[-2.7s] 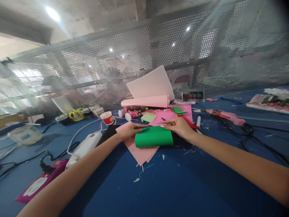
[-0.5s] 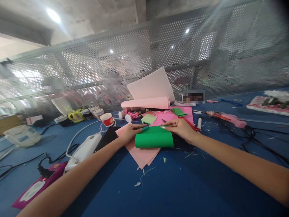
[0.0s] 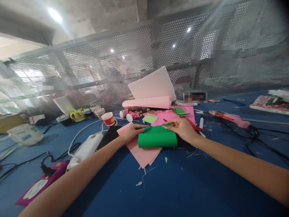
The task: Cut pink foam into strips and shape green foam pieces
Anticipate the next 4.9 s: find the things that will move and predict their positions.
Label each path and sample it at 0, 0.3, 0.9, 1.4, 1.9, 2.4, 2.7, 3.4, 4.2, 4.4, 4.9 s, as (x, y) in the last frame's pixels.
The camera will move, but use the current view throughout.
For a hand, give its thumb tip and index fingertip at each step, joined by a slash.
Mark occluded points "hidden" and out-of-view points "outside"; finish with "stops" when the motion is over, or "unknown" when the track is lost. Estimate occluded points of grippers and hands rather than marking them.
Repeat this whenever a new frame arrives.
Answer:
large green foam sheet: (157, 137) (157, 137) (156, 137) (156, 137) (156, 137) (156, 137) (156, 137) (156, 137) (156, 138) (158, 138) (156, 132)
left hand: (148, 130)/(150, 127) (147, 130)/(149, 126) (147, 130)/(150, 126) (148, 130)/(150, 126) (147, 129)/(148, 126) (147, 129)/(148, 125) (147, 129)/(148, 126) (147, 130)/(149, 127) (145, 129)/(148, 126) (145, 129)/(147, 126) (140, 121)/(143, 120)
right hand: (165, 127)/(163, 125) (164, 127)/(163, 123) (164, 126)/(164, 125) (164, 127)/(163, 126) (164, 127)/(163, 126) (164, 126)/(163, 126) (164, 127)/(162, 126) (164, 127)/(163, 126) (164, 127)/(164, 128) (164, 126)/(164, 128) (167, 118)/(163, 118)

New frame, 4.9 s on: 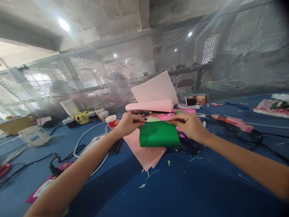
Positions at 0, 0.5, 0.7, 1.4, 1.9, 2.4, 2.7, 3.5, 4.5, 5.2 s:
large green foam sheet: (159, 134) (155, 128) (155, 121) (156, 143) (156, 141) (153, 139) (153, 138) (154, 140) (155, 142) (155, 143)
left hand: (143, 124)/(146, 123) (142, 123)/(149, 124) (142, 129)/(149, 129) (142, 161)/(153, 158) (155, 154)/(164, 151) (162, 147)/(170, 139) (161, 147)/(170, 141) (163, 149)/(168, 138) (161, 149)/(164, 144) (161, 149)/(164, 141)

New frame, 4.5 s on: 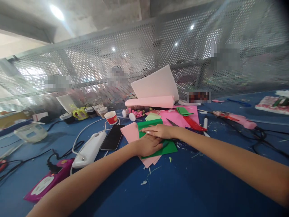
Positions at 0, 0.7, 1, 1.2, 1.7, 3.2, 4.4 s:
left hand: (162, 146)/(165, 140) (163, 145)/(165, 138) (163, 145)/(166, 136) (164, 145)/(168, 136) (169, 156)/(175, 140) (167, 151)/(176, 147) (167, 152)/(174, 141)
right hand: (148, 133)/(141, 131) (143, 134)/(137, 126) (142, 132)/(138, 125) (142, 131)/(138, 126) unknown

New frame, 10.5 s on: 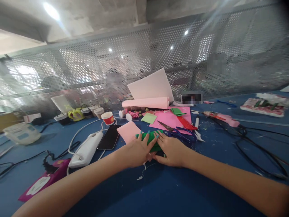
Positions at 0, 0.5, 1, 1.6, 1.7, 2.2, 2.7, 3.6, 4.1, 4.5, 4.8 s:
large green foam sheet: (150, 140) (153, 136) (157, 138) stops
right hand: (154, 157)/(155, 139) (156, 149)/(154, 134) (162, 126)/(164, 127) (163, 126)/(162, 124) (164, 126)/(162, 123) (163, 126)/(162, 123) (163, 126)/(162, 126) (164, 126)/(163, 123) (164, 126)/(163, 124) (164, 126)/(163, 125) (164, 126)/(162, 119)

